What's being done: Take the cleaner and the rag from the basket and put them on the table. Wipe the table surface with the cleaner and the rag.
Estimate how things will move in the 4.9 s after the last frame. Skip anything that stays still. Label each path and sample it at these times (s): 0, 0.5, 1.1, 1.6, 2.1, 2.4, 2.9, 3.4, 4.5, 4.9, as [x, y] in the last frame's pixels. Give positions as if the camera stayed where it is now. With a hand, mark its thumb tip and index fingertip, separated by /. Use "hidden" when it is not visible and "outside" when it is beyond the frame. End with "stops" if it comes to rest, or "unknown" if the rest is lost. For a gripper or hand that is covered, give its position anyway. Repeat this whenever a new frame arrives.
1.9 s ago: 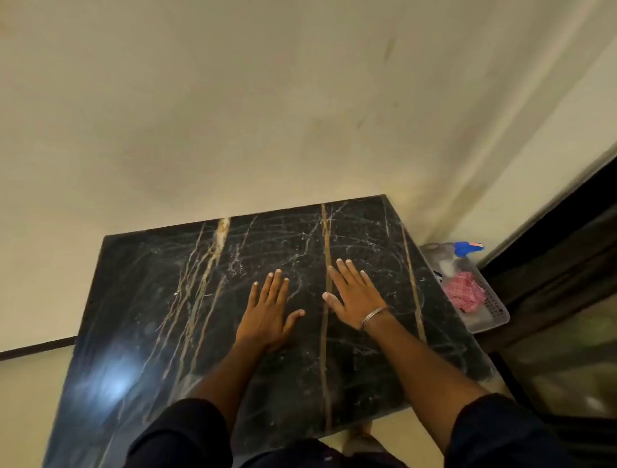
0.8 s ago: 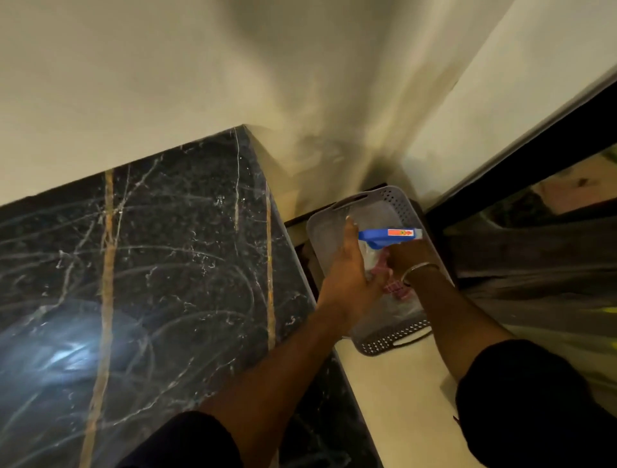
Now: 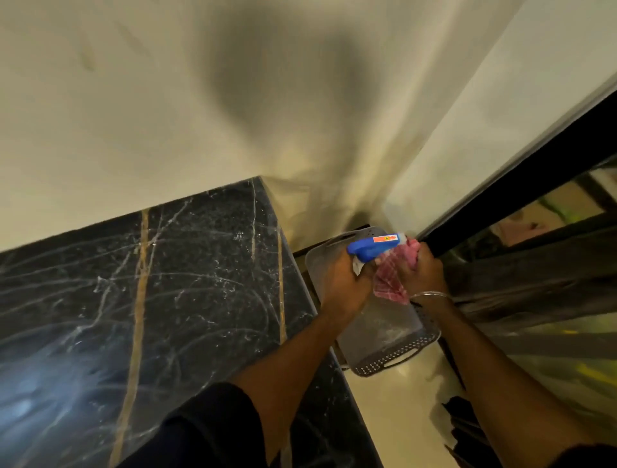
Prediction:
clear spray bottle with blue nozzle: [361, 263] [27, 344] outside outside outside outside outside outside outside outside
pink checked rag: [394, 271] [311, 172] outside outside [8, 371] [26, 339] [43, 342] [46, 351] outside outside
left hand: [377, 259]/[367, 245] [47, 250]/outside outside outside outside outside outside outside outside outside
right hand: [392, 253]/[405, 253] [251, 185]/[297, 161] outside outside outside outside outside outside outside outside

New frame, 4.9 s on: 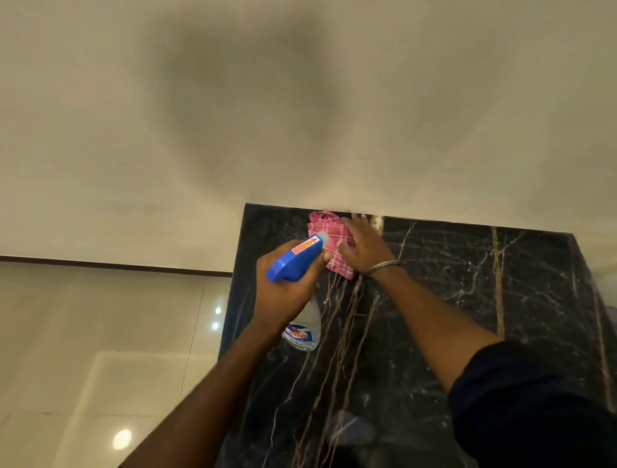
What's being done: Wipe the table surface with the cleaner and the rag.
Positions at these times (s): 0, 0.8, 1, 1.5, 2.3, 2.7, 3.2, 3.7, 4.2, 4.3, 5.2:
clear spray bottle with blue nozzle: [303, 311] [305, 280] [314, 285] [283, 308] [247, 316] [251, 321] [240, 316] [240, 337] [228, 351] [226, 351] [251, 369]
pink checked rag: [333, 241] [318, 227] [314, 223] [339, 237] [303, 241] [380, 249] [273, 244] [350, 273] [293, 279] [271, 277] [400, 309]
left hand: [325, 253]/[317, 250] [330, 237]/[318, 246] [334, 242]/[328, 252] [319, 241]/[307, 242] [277, 236]/[275, 255] [284, 243]/[283, 257] [269, 238]/[269, 250] [274, 251]/[272, 265] [262, 265]/[258, 280] [258, 265]/[256, 276] [296, 282]/[290, 295]

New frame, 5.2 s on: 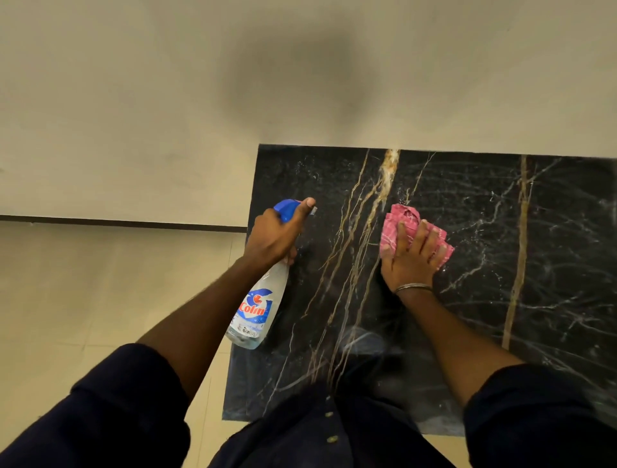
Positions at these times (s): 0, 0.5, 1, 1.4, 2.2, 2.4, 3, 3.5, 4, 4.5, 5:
clear spray bottle with blue nozzle: [267, 280] [236, 297] [251, 320] [276, 329] [270, 346] [264, 340] [242, 319] [250, 325] [252, 328] [243, 344] [261, 359]
pink checked rag: [414, 235] [292, 238] [383, 266] [385, 274] [389, 272] [354, 289] [298, 270] [351, 291] [323, 294] [299, 303] [358, 318]
left hand: [304, 200]/[301, 216] [267, 212]/[267, 230] [314, 266]/[299, 255] [343, 272]/[328, 267] [320, 270]/[320, 272] [311, 260]/[312, 266] [278, 240]/[275, 255] [293, 246]/[290, 256] [294, 247]/[288, 262] [286, 261]/[277, 280] [310, 280]/[299, 300]
right hand: [388, 246]/[404, 225] [266, 273]/[266, 240] [398, 258]/[378, 250] [416, 268]/[390, 256] [406, 261]/[385, 260] [357, 282]/[357, 262] [262, 298]/[267, 264] [333, 311]/[332, 279] [297, 320]/[301, 281] [279, 333]/[271, 299] [338, 346]/[331, 312]

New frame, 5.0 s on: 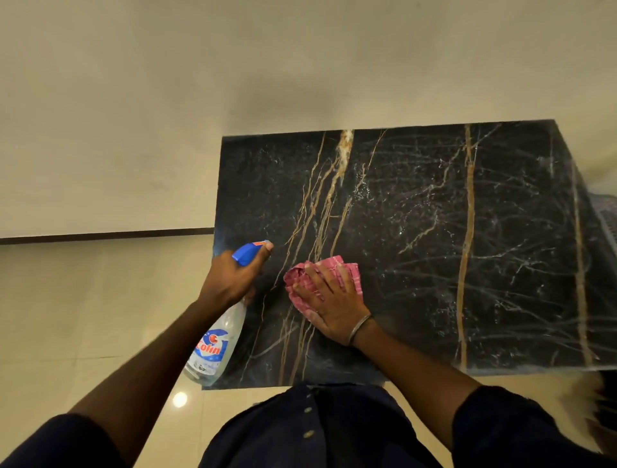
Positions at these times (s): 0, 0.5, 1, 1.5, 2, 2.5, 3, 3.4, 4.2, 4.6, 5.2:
clear spray bottle with blue nozzle: [226, 319] [210, 321] [225, 332] [221, 352] [206, 378] [191, 410] [180, 378] [238, 335] [223, 274] [220, 259] [237, 271]
pink checked rag: [322, 283] [250, 290] [307, 301] [268, 305] [282, 324] [262, 337] [255, 348] [361, 313] [303, 216] [304, 172] [315, 236]
left hand: [266, 244]/[260, 266] [240, 240]/[236, 263] [257, 251]/[252, 274] [242, 264]/[240, 284] [221, 285]/[224, 308] [185, 320]/[202, 342] [179, 279]/[192, 305] [258, 243]/[261, 256] [250, 192]/[254, 198] [242, 181]/[247, 196] [265, 190]/[268, 204]
right hand: [305, 310]/[297, 280] [219, 328]/[216, 291] [298, 331]/[286, 297] [245, 348]/[239, 308] [277, 360]/[258, 328] [254, 377]/[235, 344] [254, 387]/[229, 356] [347, 347]/[337, 313] [284, 233]/[280, 210] [288, 185]/[286, 163] [303, 253]/[295, 236]

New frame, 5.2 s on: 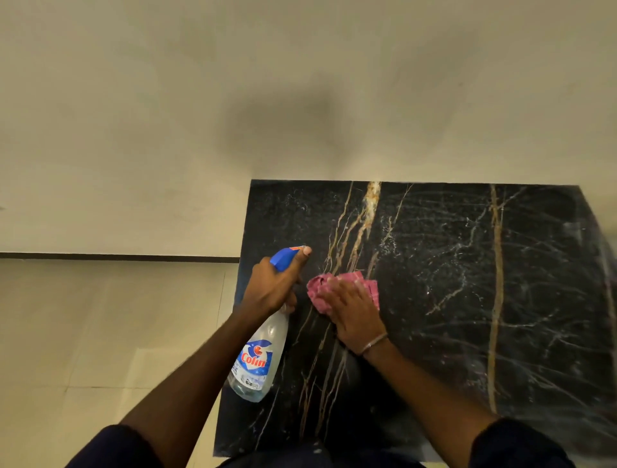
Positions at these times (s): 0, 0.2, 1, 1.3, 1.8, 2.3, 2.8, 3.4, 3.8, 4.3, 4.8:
clear spray bottle with blue nozzle: [267, 333] [273, 347] [308, 383] [314, 384] [323, 343] [311, 276] [316, 245] [323, 254] [338, 251] [347, 268] [323, 280]
pink checked rag: [342, 291] [353, 325] [404, 314] [408, 312] [416, 277] [380, 238] [356, 211] [415, 205] [377, 208] [460, 218] [360, 221]
left hand: [303, 251]/[301, 261] [314, 263]/[313, 273] [366, 298]/[361, 312] [374, 302]/[374, 299] [371, 260]/[358, 281] [345, 210]/[339, 235] [345, 186]/[336, 214] [350, 193]/[343, 222] [368, 193]/[357, 221] [377, 205]/[367, 233] [352, 212]/[350, 234]
right hand: [329, 309]/[321, 290] [345, 319]/[336, 303] [437, 301]/[406, 293] [441, 297]/[409, 289] [437, 260]/[414, 255] [348, 248]/[357, 222] [334, 225]/[330, 205] [392, 205]/[401, 187] [357, 220]/[355, 200] [434, 213]/[443, 199] [337, 234]/[335, 215]

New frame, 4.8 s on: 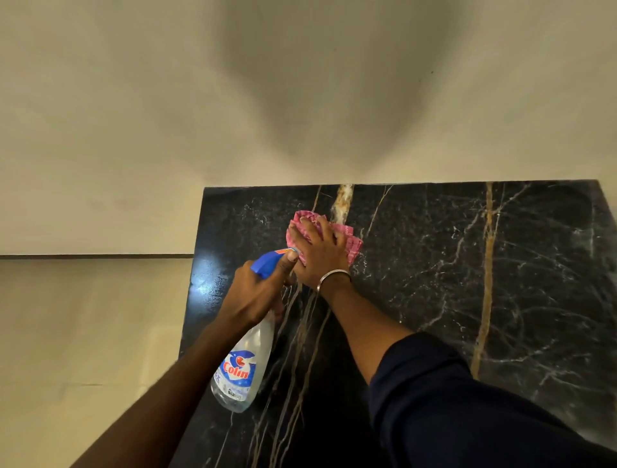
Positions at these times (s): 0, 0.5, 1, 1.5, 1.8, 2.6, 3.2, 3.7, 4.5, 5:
clear spray bottle with blue nozzle: [252, 340] [270, 355] [266, 374] [279, 366] [271, 388] [243, 409] [234, 426] [238, 448] outside outside
pink checked rag: [324, 237] [466, 253] [338, 282] [475, 282] [389, 290] [448, 303] [377, 323] [427, 341] [450, 363] [344, 400]
left hand: [289, 251]/[294, 271] [311, 265]/[319, 278] [309, 278]/[314, 293] [322, 279]/[323, 290] [317, 293]/[314, 310] [293, 314]/[296, 328] [290, 331]/[287, 345] [298, 358]/[293, 372] [308, 406]/[301, 389] [321, 416]/[317, 416]
right hand: [294, 256]/[296, 230] [439, 249]/[444, 231] [308, 301]/[309, 279] [448, 271]/[453, 252] [362, 294]/[363, 268] [418, 291]/[436, 269] [344, 332]/[352, 300] [394, 334]/[409, 307] [421, 352]/[436, 325] [308, 418]/[315, 378]

